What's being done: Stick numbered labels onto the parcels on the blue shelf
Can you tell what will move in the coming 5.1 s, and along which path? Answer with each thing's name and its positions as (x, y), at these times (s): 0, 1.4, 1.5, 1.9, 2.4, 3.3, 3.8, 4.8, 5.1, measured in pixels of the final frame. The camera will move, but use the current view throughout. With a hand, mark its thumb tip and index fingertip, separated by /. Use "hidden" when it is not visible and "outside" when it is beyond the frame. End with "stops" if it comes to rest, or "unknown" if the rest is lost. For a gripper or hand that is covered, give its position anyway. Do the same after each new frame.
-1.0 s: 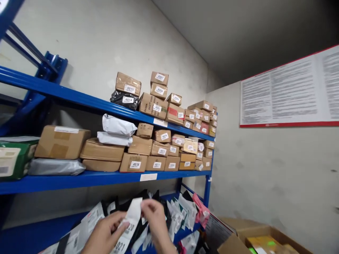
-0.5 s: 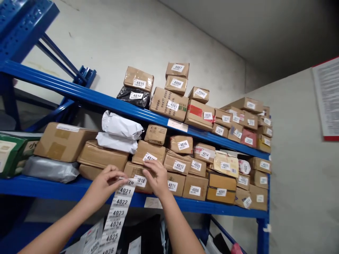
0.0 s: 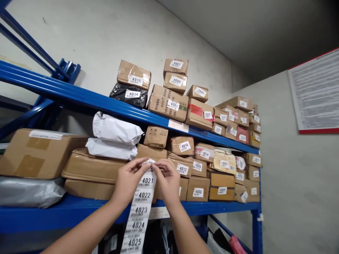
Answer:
strip of numbered labels: (140, 210) (89, 223) (86, 228) (73, 242) (70, 240) (64, 235) (63, 233) (74, 217) (82, 205)
white label 4020: (149, 164) (155, 136) stops
white label 4021: (147, 181) (101, 194) (99, 200) (88, 208) (101, 189) stops
white label 4022: (144, 195) (93, 213) (89, 221) (78, 230) (81, 218) (87, 198) (89, 188) hidden hidden
white label 4023: (140, 210) (84, 231) (78, 242) outside (68, 242) (75, 217) (79, 208) (101, 170) (110, 153)
white label 4024: (137, 225) (80, 244) outside hidden hidden hidden (66, 233) (98, 187) (109, 171)
white label 4025: (133, 243) hidden hidden hidden hidden hidden (49, 251) (85, 203) (96, 187)
white label 4026: hidden hidden hidden hidden hidden hidden outside (72, 221) (84, 202)
white label 4027: hidden hidden hidden hidden hidden hidden hidden (58, 239) (74, 217)
left hand: (151, 165)/(148, 160) (97, 193)/(96, 208) (93, 202)/(94, 211) (87, 208)/(82, 220) unknown
right hand: (154, 165)/(153, 166) (108, 192)/(111, 189) (102, 198)/(109, 190) (97, 199)/(95, 204) (108, 186)/(109, 185) (89, 196)/(95, 193) (99, 182)/(96, 185) (104, 166)/(107, 166) (116, 151)/(114, 153)

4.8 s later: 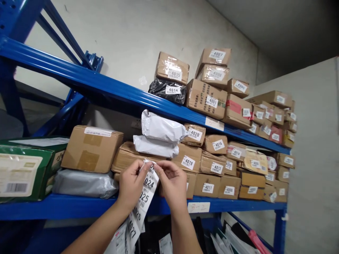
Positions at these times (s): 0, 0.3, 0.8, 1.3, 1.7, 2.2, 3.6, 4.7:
strip of numbered labels: (139, 210) (143, 200) (147, 204) (139, 204) (147, 199) (147, 194) (51, 247) (45, 247)
white label 4023: (150, 167) (155, 151) stops
white label 4024: (148, 183) (154, 168) (153, 171) (152, 174) (155, 162) (155, 145) (162, 131) (162, 131)
white label 4025: (144, 198) (149, 183) (151, 189) (146, 190) (151, 179) (155, 161) (61, 202) (69, 183)
white label 4026: (138, 214) (143, 197) (147, 207) (139, 206) (147, 196) (151, 178) (59, 223) (72, 192)
white label 4027: (132, 229) (139, 210) (143, 227) (132, 223) (145, 209) (147, 195) (46, 246) (54, 220)
left hand: (150, 162)/(149, 170) (158, 156)/(152, 160) (148, 172)/(143, 184) (144, 173)/(149, 177) (154, 160)/(151, 151) (157, 142)/(153, 145) (72, 199)/(69, 209) (66, 193)/(72, 190)
right hand: (154, 164)/(154, 163) (161, 149)/(159, 150) (161, 149)/(156, 147) (155, 154)/(153, 147) (161, 159)/(160, 157) (160, 142)/(159, 142) (78, 192)/(71, 197) (71, 188)/(68, 185)

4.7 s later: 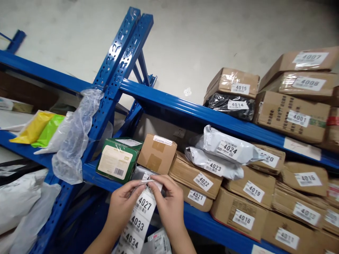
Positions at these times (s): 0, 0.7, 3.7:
strip of numbered labels: (138, 222) (134, 214) hidden
white label 4026: (150, 186) (159, 155) (160, 154)
white label 4027: (145, 205) (135, 190) (123, 159)
left hand: (144, 185)/(145, 183) (130, 190)/(134, 203) (123, 204)/(136, 213)
right hand: (150, 182)/(148, 179) (161, 155)/(162, 148) unknown

